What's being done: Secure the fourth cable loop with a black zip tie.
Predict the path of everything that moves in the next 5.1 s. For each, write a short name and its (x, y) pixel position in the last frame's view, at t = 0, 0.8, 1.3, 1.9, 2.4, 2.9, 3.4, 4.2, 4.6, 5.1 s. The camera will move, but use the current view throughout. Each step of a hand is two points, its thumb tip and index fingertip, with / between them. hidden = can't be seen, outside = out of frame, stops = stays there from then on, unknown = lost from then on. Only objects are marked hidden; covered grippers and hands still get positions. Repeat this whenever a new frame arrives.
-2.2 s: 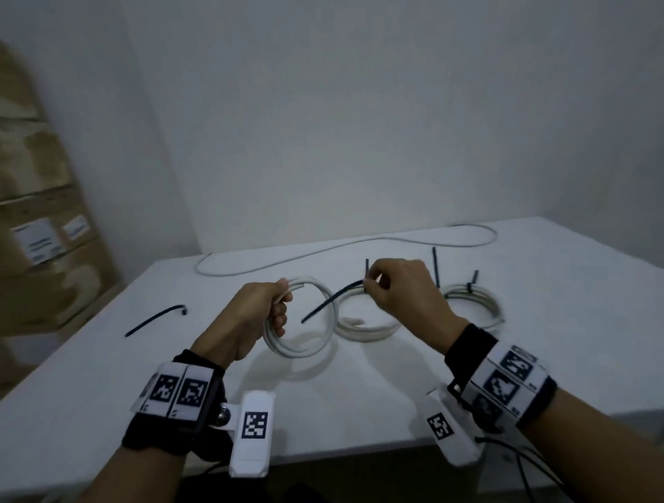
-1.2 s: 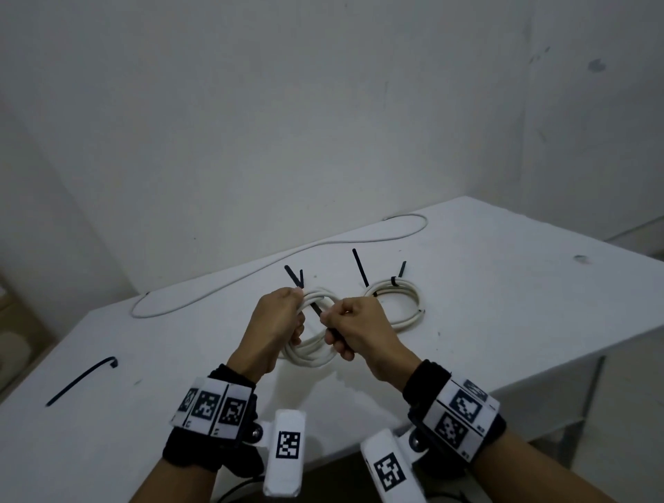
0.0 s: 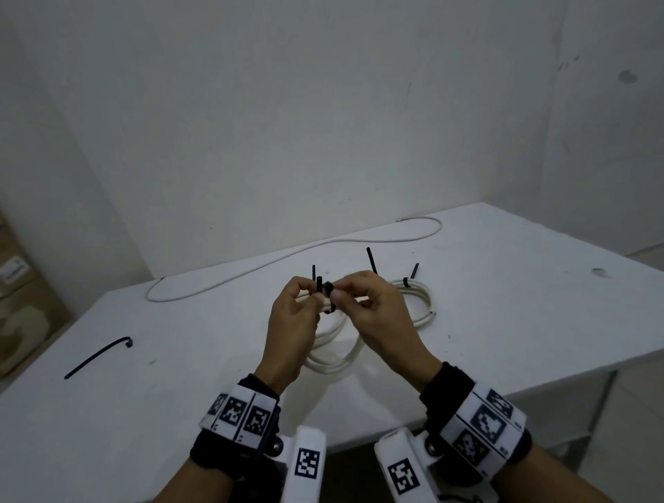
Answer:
coiled white cable: (332, 337) (331, 335) (332, 336) (335, 337) (353, 342) (340, 346) (347, 333) (365, 352) (360, 368) (330, 316)
black zip tie: (326, 291) (329, 297) (331, 305) (329, 309) (346, 294) (330, 301) (337, 287) (349, 275) (361, 286) (295, 254)
left hand: (319, 294)/(321, 294) (319, 292)/(322, 301) (320, 299)/(324, 310) (322, 295)/(325, 307) (337, 296)/(334, 311) (319, 303)/(322, 312) (324, 287)/(329, 299) (354, 293)/(365, 306) (364, 298)/(354, 330) (310, 262)/(313, 285)
right hand: (335, 292)/(326, 292) (334, 290)/(323, 295) (337, 299)/(328, 310) (328, 292)/(329, 294) (341, 262)/(342, 268) (328, 285)/(332, 292) (327, 256)/(334, 269) (342, 244)/(343, 254) (363, 266)/(364, 255) (346, 297)/(343, 278)

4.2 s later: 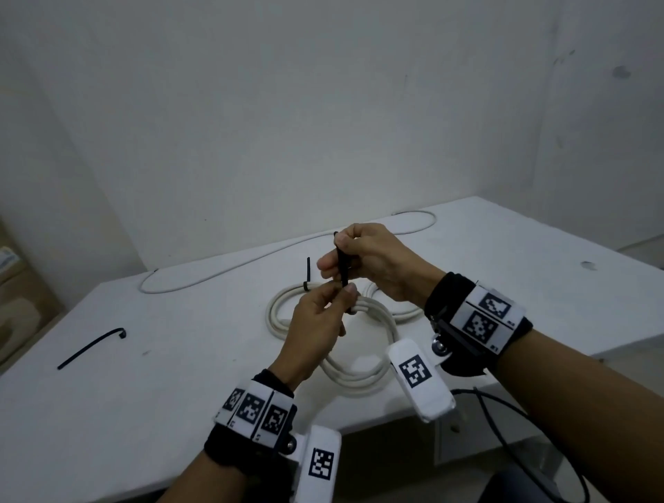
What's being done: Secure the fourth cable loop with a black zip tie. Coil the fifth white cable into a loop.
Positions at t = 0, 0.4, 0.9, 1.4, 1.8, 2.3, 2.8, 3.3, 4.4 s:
coiled white cable: (359, 342) (352, 358) (322, 307) (322, 305) (359, 293) (397, 289) stops
black zip tie: (343, 265) (355, 277) (289, 245) (303, 254) (335, 244) (369, 256) (364, 252) stops
long white cable: (290, 245) (290, 245) (290, 245) (290, 245) (290, 245) (290, 245) (290, 245) (338, 228) (289, 280)
left hand: (348, 284)/(359, 297) (358, 288)/(348, 320) (304, 252)/(308, 276) (299, 308)/(307, 298) (341, 296)/(340, 305) (385, 290)/(367, 299) (330, 232)/(329, 239) (335, 220)/(333, 227) (252, 225)/(247, 253)
right hand: (336, 234)/(338, 245) (357, 257)/(358, 246) (340, 287)/(338, 269) (340, 302)/(347, 274) (382, 292)/(382, 281) (423, 283)/(419, 277) (394, 231)/(395, 221) (411, 240)/(417, 238) (326, 249)/(330, 238)

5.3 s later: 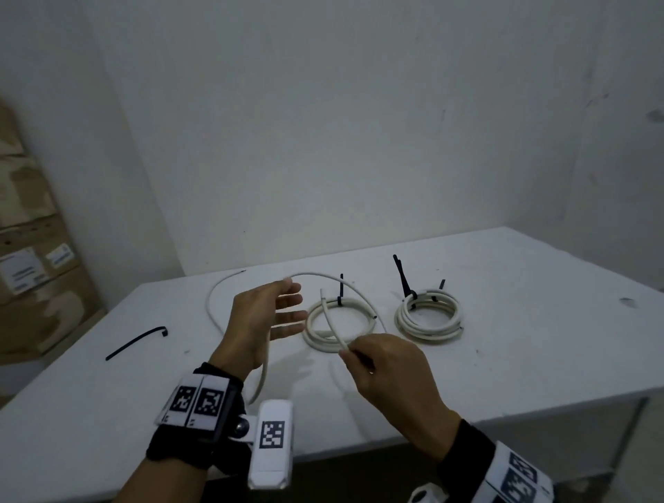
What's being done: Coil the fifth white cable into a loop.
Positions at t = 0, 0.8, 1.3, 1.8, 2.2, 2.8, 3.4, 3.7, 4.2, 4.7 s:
long white cable: (301, 306) (308, 340) (314, 336) (327, 335) (338, 318) (330, 323) (292, 297) (266, 316) (286, 336) (310, 331)
left hand: (292, 279)/(302, 289) (306, 281)/(313, 315) (302, 283)/(321, 303) (320, 284)/(326, 293) (303, 301)/(312, 313) (319, 279)/(327, 288) (259, 270)/(262, 274) (228, 294)/(230, 301) (251, 320)/(246, 337) (277, 298)/(286, 308)
right hand: (342, 349)/(355, 370) (309, 303)/(311, 285) (321, 290)/(319, 298) (331, 283)/(328, 286) (362, 273)/(352, 265) (336, 275)/(341, 264) (296, 363)/(301, 380) (318, 345)/(315, 329) (319, 300)/(306, 300) (326, 281)/(305, 300)

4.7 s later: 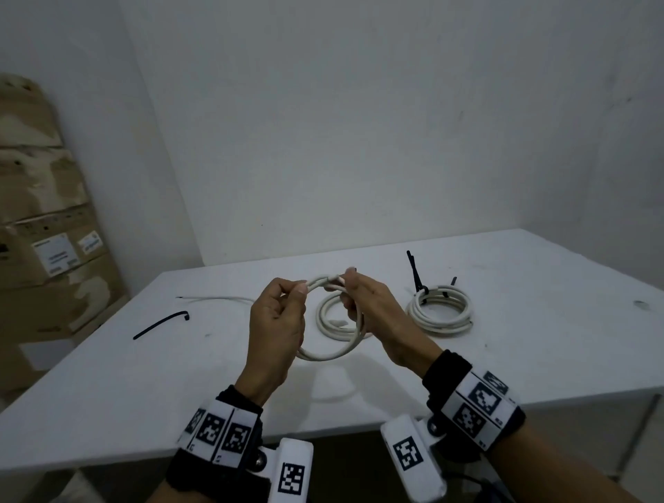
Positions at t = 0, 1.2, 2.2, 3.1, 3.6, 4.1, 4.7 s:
long white cable: (327, 317) (351, 294) (298, 250) (337, 310) (349, 320) (351, 332) (352, 312)
left hand: (299, 283)/(307, 292) (343, 263)/(353, 275) (257, 230)/(274, 234) (308, 270)/(322, 282) (330, 277)/(334, 282) (338, 285)/(335, 301) (341, 270)/(337, 272)
right hand: (345, 269)/(325, 287) (347, 262)/(345, 249) (355, 271)/(345, 271) (366, 262)/(347, 247) (353, 262)/(345, 266) (340, 280)/(338, 287) (350, 262)/(340, 269)

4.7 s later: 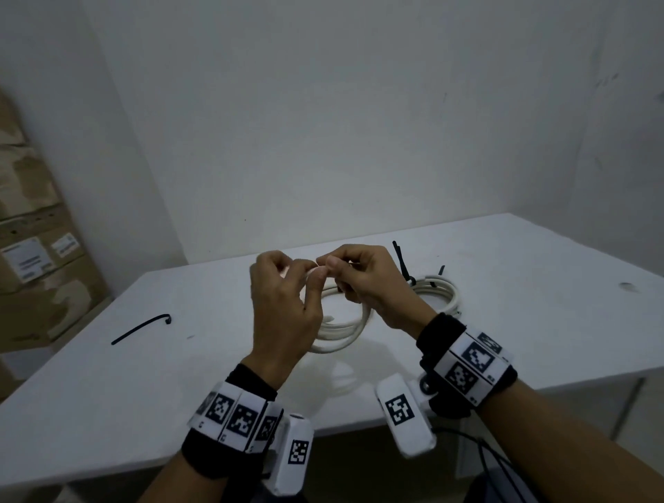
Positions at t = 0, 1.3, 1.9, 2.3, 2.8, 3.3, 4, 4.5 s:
long white cable: (332, 310) (300, 273) (301, 296) (313, 311) (315, 321) (307, 333) (282, 341) (273, 345)
left hand: (318, 267)/(315, 268) (261, 253)/(255, 266) (265, 275)/(262, 284) (281, 283)/(280, 294) (286, 288)/(294, 283) (290, 294)/(297, 292) (265, 301)/(254, 312) (259, 303)/(245, 315)
right hand: (328, 258)/(318, 265) (331, 311)/(329, 316) (327, 313)/(322, 296) (315, 295)/(329, 279) (326, 295)/(328, 296) (326, 292)/(325, 282) (299, 308)/(290, 304) (298, 311)/(295, 307)

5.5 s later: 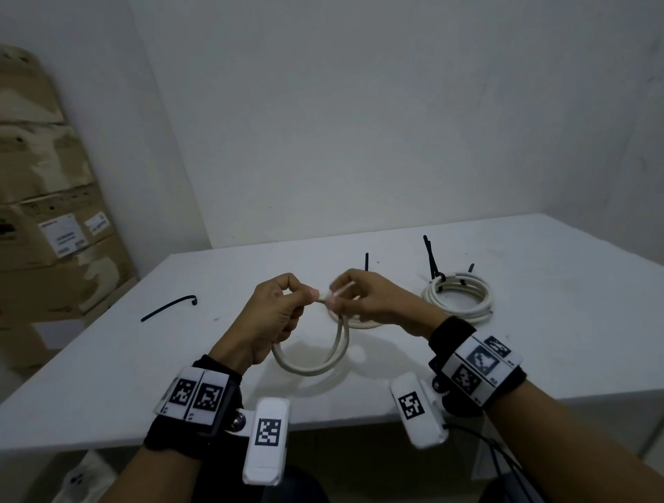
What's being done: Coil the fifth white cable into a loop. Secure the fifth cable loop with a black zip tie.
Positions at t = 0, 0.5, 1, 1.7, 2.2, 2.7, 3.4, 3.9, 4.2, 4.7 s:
long white cable: (310, 335) (300, 329) (227, 316) (123, 317) (172, 307) (320, 292) (360, 305) (390, 296) stops
black zip tie: (169, 305) (169, 305) (169, 305) (160, 306) (233, 312) (359, 301) (375, 263) (414, 263) (417, 265) (421, 269)
left hand: (316, 291)/(305, 298) (283, 283)/(289, 295) (193, 281)/(208, 292) (110, 283)/(102, 290) (158, 273)/(157, 277) (317, 253)/(327, 261) (368, 256)/(375, 263) (391, 256)/(410, 256) (394, 259)/(406, 265) (394, 263)/(404, 274)
right hand: (320, 298)/(329, 292) (306, 281)/(300, 291) (250, 280)/(238, 289) (187, 303)/(189, 304) (244, 315)/(259, 319) (377, 290)/(382, 317) (389, 283)/(385, 297) (420, 245)/(411, 257) (424, 247)/(417, 261) (433, 251)/(422, 266)

